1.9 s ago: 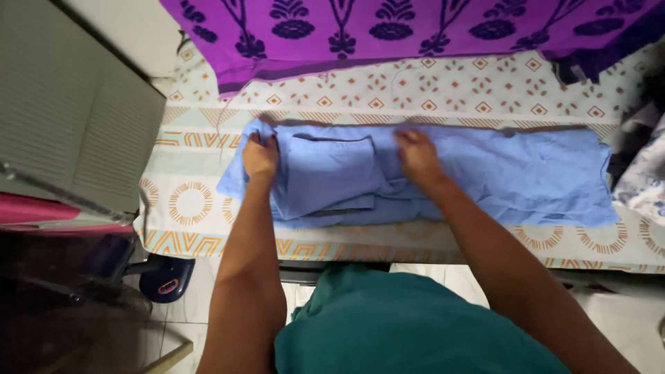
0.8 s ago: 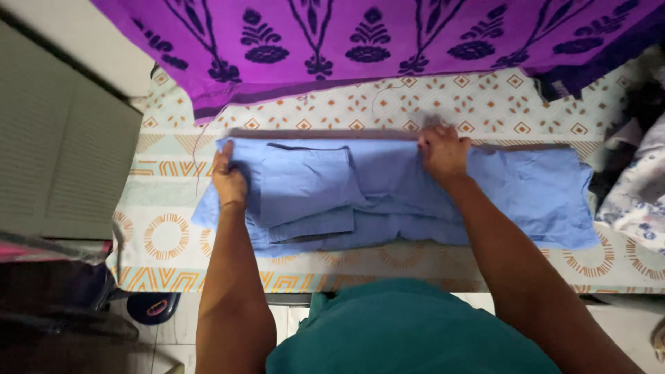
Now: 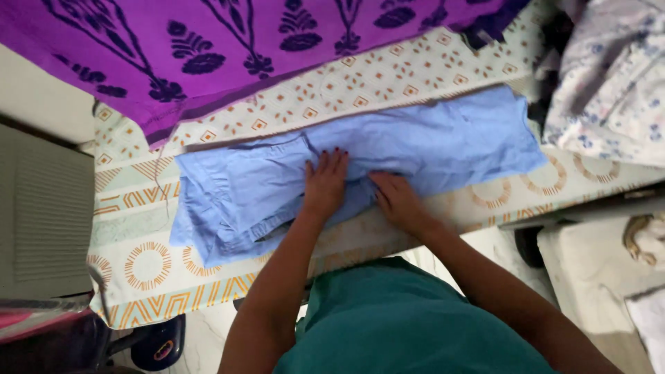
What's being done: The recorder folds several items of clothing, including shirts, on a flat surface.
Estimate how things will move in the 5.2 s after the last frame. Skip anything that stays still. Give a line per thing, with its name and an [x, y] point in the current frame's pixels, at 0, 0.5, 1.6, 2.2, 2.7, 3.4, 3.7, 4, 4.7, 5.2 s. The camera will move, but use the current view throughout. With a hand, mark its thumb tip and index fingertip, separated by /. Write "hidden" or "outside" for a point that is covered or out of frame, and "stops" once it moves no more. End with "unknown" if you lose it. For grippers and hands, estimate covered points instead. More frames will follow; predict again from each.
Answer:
light blue button-up shirt: [353, 168] [360, 163] [397, 143] [382, 150] [362, 162] [371, 173] stops
left hand: [341, 180]/[346, 154] [345, 184]/[341, 153] [376, 173]/[384, 144] [381, 165]/[377, 139] [331, 126]/[332, 124] [390, 158]/[380, 129] [355, 156]/[332, 135] [404, 200]/[393, 164] [331, 207]/[343, 182] [325, 216]/[313, 180]
right hand: [378, 192]/[371, 177] [403, 160]/[407, 152] [522, 126]/[495, 108] [505, 107]/[501, 98] [496, 89]/[513, 81] [412, 147]/[408, 120] [462, 114]/[468, 88] [425, 160]/[429, 129] [427, 175]/[403, 164] [398, 175]/[382, 151]

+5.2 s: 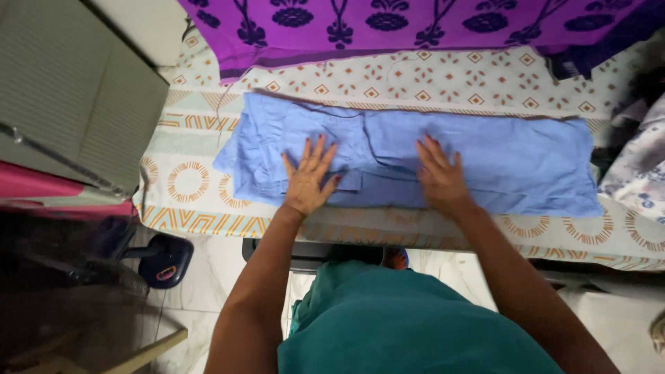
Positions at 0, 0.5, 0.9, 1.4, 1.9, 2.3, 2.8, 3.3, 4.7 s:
light blue button-up shirt: [405, 159] [405, 159] [405, 159] [405, 159] [398, 146] [383, 147] [392, 144] [382, 147] [383, 146]
left hand: [341, 193]/[342, 155] [301, 179]/[285, 154] [332, 170]/[307, 132] [381, 174]/[381, 151] [433, 159]/[440, 133] [419, 118]/[420, 97] [425, 119]/[420, 108] [469, 155]/[470, 127] [480, 204]/[486, 169]
right hand: [423, 180]/[416, 151] [426, 186]/[437, 158] [439, 189]/[449, 161] [503, 190]/[521, 164] [530, 134]/[536, 124] [530, 117]/[530, 109] [536, 123]/[543, 114] [533, 122]/[540, 115] [528, 169]/[546, 161]

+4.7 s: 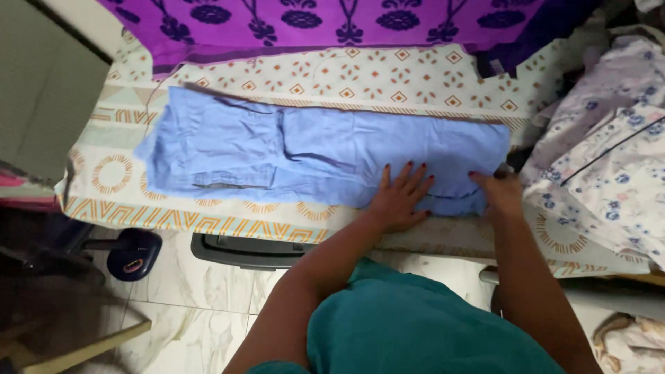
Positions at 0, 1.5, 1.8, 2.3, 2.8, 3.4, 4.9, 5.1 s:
light blue button-up shirt: [324, 156] [293, 155] [295, 159] [292, 162] [288, 159] [301, 158] [340, 163] [341, 163]
left hand: [426, 211]/[431, 177] [295, 156]/[289, 141] [316, 132]/[307, 126] [307, 129]/[301, 128] [305, 147]/[308, 134] [362, 152]/[367, 135] [383, 175]/[370, 147] [373, 163]/[382, 156]
right hand: [473, 175]/[490, 168] [386, 159]/[376, 150] [391, 160]/[380, 150] [388, 163]/[377, 151] [345, 170]/[334, 154] [385, 162]/[381, 137] [414, 160]/[411, 138] [383, 151]/[387, 127]

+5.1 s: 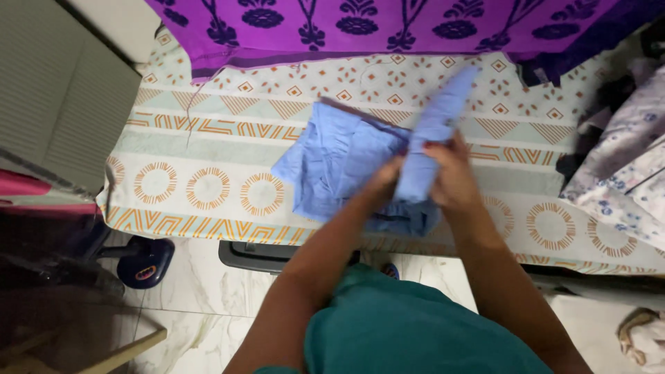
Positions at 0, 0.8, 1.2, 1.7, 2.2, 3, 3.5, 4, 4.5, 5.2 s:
light blue button-up shirt: [379, 161] [371, 173] [363, 172] [363, 172] [363, 172] [363, 172] [363, 172] [353, 175] [357, 135] [359, 170]
left hand: [408, 162]/[416, 155] [332, 166]/[324, 150] [347, 176]/[338, 141] [380, 179]/[378, 149] [363, 160]/[353, 132] [355, 197]/[340, 164] [350, 159]/[338, 135] [359, 170]/[342, 154] [269, 128]/[306, 112] [332, 156]/[299, 140]
right hand: [427, 149]/[432, 126] [386, 175]/[378, 154] [391, 185]/[398, 157] [384, 181]/[388, 153] [386, 160]/[391, 138] [388, 205]/[406, 171] [379, 163]/[386, 140] [389, 169]/[392, 155] [364, 202]/[348, 195] [348, 179]/[352, 151]

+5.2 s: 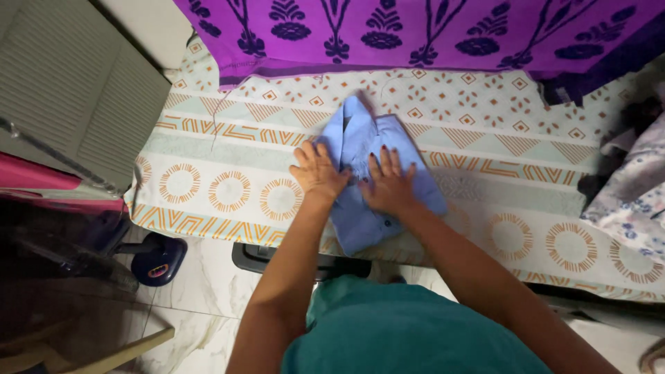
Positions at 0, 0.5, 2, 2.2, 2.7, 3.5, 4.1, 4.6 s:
light blue button-up shirt: [374, 179] [370, 174] [351, 179] [347, 175] [388, 191] outside outside outside
left hand: [347, 164]/[314, 146] [319, 139]/[306, 134] [337, 168]/[319, 144] [323, 169]/[300, 146] [366, 165]/[352, 132] outside/[650, 366] outside outside
right hand: [362, 188]/[368, 159] [369, 175]/[370, 147] [367, 164]/[375, 139] [371, 165]/[385, 137] [421, 190]/[439, 158] outside outside outside

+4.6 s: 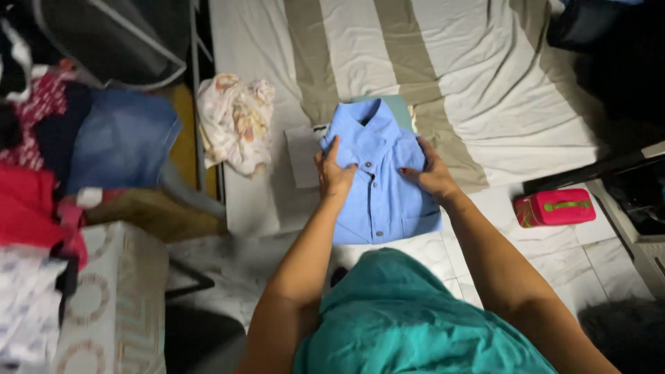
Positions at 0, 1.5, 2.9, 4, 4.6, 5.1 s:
light blue button-up shirt: [378, 175] [392, 172] hidden hidden hidden hidden
white floral-print garment: [26, 310] [26, 310] outside outside outside outside
left hand: [356, 169]/[335, 139] [297, 164]/[269, 148] outside outside outside outside
right hand: [401, 174]/[415, 140] [321, 169]/[315, 156] [11, 343]/outside [8, 363]/outside outside outside

